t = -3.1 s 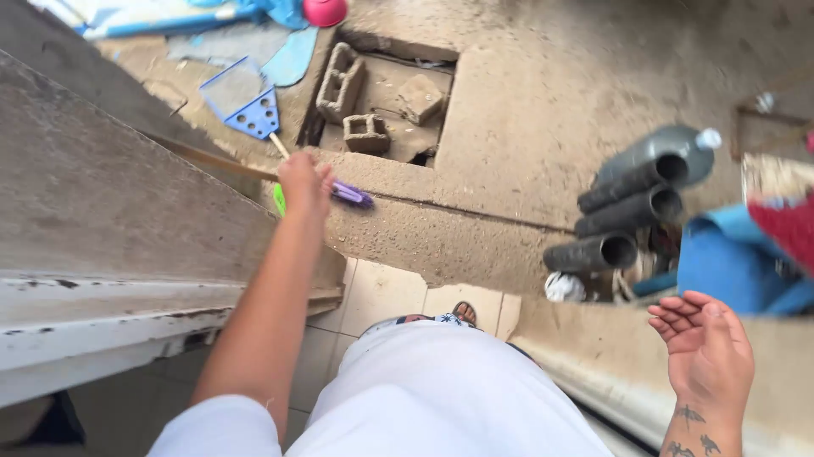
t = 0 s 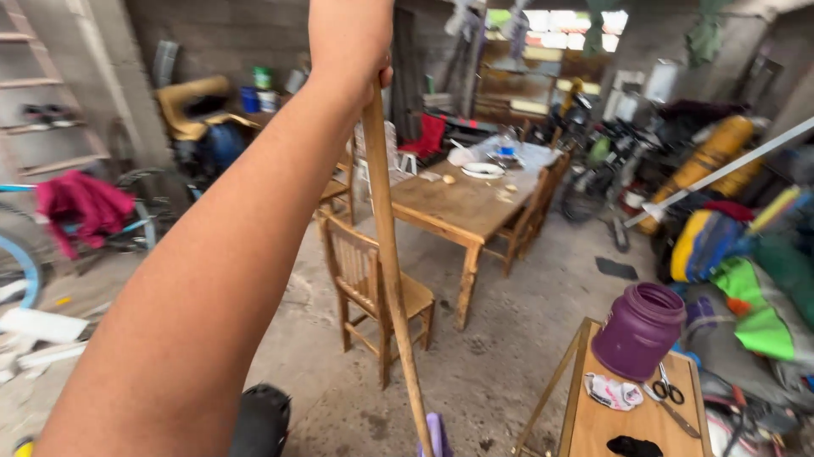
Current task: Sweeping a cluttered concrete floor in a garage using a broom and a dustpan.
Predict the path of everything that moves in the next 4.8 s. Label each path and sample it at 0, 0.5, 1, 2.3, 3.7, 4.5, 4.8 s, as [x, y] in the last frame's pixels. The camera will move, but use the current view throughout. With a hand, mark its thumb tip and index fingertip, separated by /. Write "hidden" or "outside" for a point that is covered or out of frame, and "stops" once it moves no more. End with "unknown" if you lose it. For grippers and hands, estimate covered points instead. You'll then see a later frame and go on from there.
wooden-handled broom with purple head: [388, 254] [444, 170] [499, 178] [545, 189] [349, 238] [282, 217] [229, 248]
left hand: outside/[377, 22] [467, 39]/[461, 57] [523, 121]/[513, 129] [551, 186]/[547, 188] [343, 239]/[350, 244] [292, 240]/[289, 245] [242, 276]/[236, 277]

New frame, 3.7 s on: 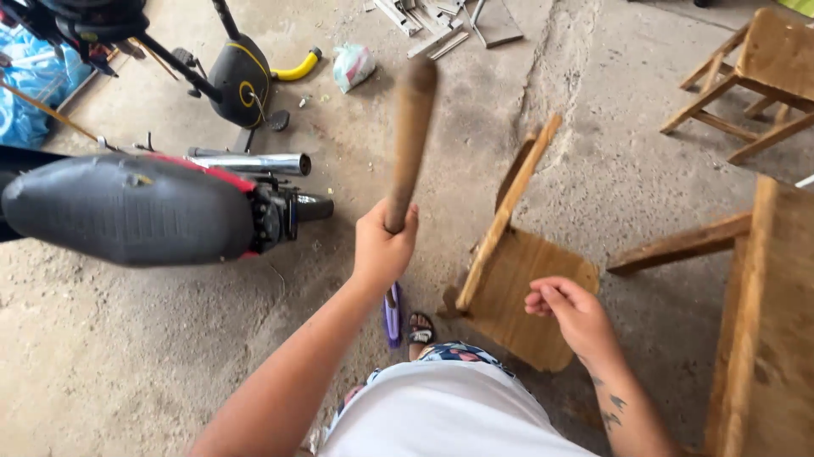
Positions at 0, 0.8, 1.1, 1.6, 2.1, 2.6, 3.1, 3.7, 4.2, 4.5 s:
wooden-handled broom with purple head: [394, 228] [416, 72] [366, 48] [384, 17] [387, 12] [364, 28] outside outside [406, 21] outside
left hand: [414, 212]/[408, 231] [439, 116]/[429, 120] [385, 92]/[383, 86] [392, 54]/[388, 59] [390, 51]/[387, 56] [369, 69]/[367, 76] [421, 41]/[418, 48] [388, 36]/[372, 35] [405, 87]/[412, 92] [403, 62]/[402, 72]
right hand: [546, 289]/[532, 286] outside/[450, 7] outside/[389, 5] outside outside outside outside outside outside outside

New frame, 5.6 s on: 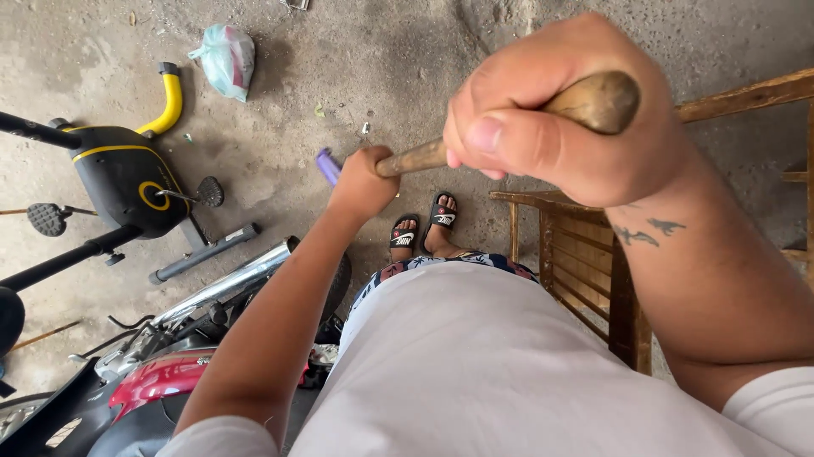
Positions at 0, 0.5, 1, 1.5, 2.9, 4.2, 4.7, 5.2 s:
wooden-handled broom with purple head: [388, 165] [411, 144] [419, 96] [375, 119] [249, 20] outside outside outside
left hand: [385, 174]/[390, 182] [398, 164]/[404, 167] [425, 103]/[423, 104] [363, 132]/[360, 130] [284, 63]/[294, 65] outside outside outside
right hand: [465, 121]/[518, 170] [468, 31]/[511, 58] unknown

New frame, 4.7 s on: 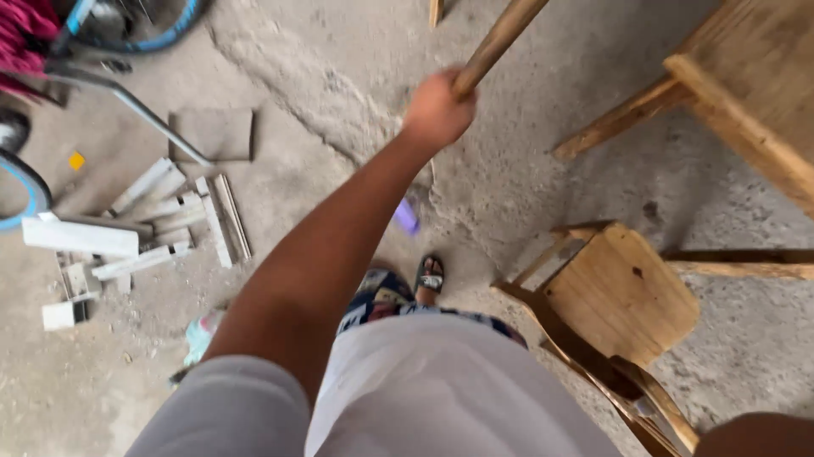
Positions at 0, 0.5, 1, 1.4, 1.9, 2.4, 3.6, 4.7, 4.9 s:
wooden-handled broom with purple head: [464, 86] outside outside outside outside outside outside outside outside
left hand: [466, 94]/[473, 93] outside outside outside outside outside outside outside outside

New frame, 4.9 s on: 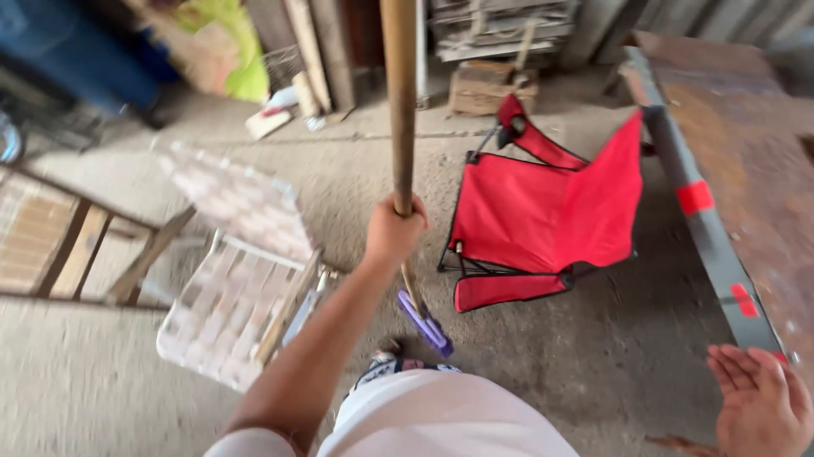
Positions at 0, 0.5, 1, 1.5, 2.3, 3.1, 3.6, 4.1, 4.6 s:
wooden-handled broom with purple head: [403, 203] [268, 207] [105, 318] outside outside outside outside outside outside
left hand: [413, 227]/[424, 221] [291, 195]/[290, 220] [127, 288]/[129, 335] outside outside outside outside outside outside
right hand: [764, 354]/[745, 355] [641, 241]/[622, 233] [401, 135]/[393, 141] [183, 215]/[186, 224] outside outside outside outside outside

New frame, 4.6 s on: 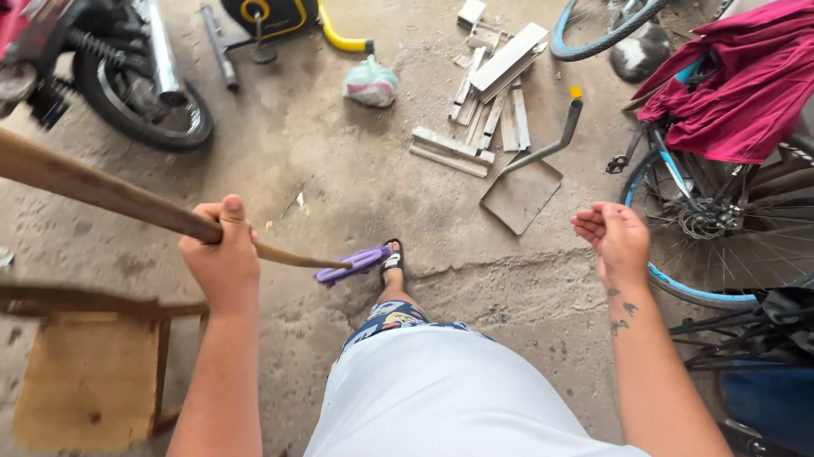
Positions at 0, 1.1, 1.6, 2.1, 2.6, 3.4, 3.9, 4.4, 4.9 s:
wooden-handled broom with purple head: [214, 232] [308, 127] [318, 134] [311, 152] [249, 199] [188, 295] [218, 313] [237, 314] [208, 294]
long-handled metal dustpan: [524, 175] [524, 175] [519, 183] [522, 184] [508, 208] [409, 196] [356, 221] [357, 222] [357, 215]
left hand: [232, 192]/[242, 223] [323, 101]/[332, 121] [323, 113]/[334, 127] [324, 124]/[333, 142] [266, 169]/[276, 189] [196, 261]/[209, 274] [218, 279]/[232, 283] [236, 289]/[237, 281] [204, 262]/[203, 260]
right hand: [608, 206]/[596, 206] [596, 122]/[587, 143] [561, 123]/[556, 132] [569, 132]/[568, 136] [549, 170]/[549, 179] [410, 170]/[414, 161] [353, 178]/[353, 172] [353, 184]/[352, 186] [353, 166]/[358, 167]

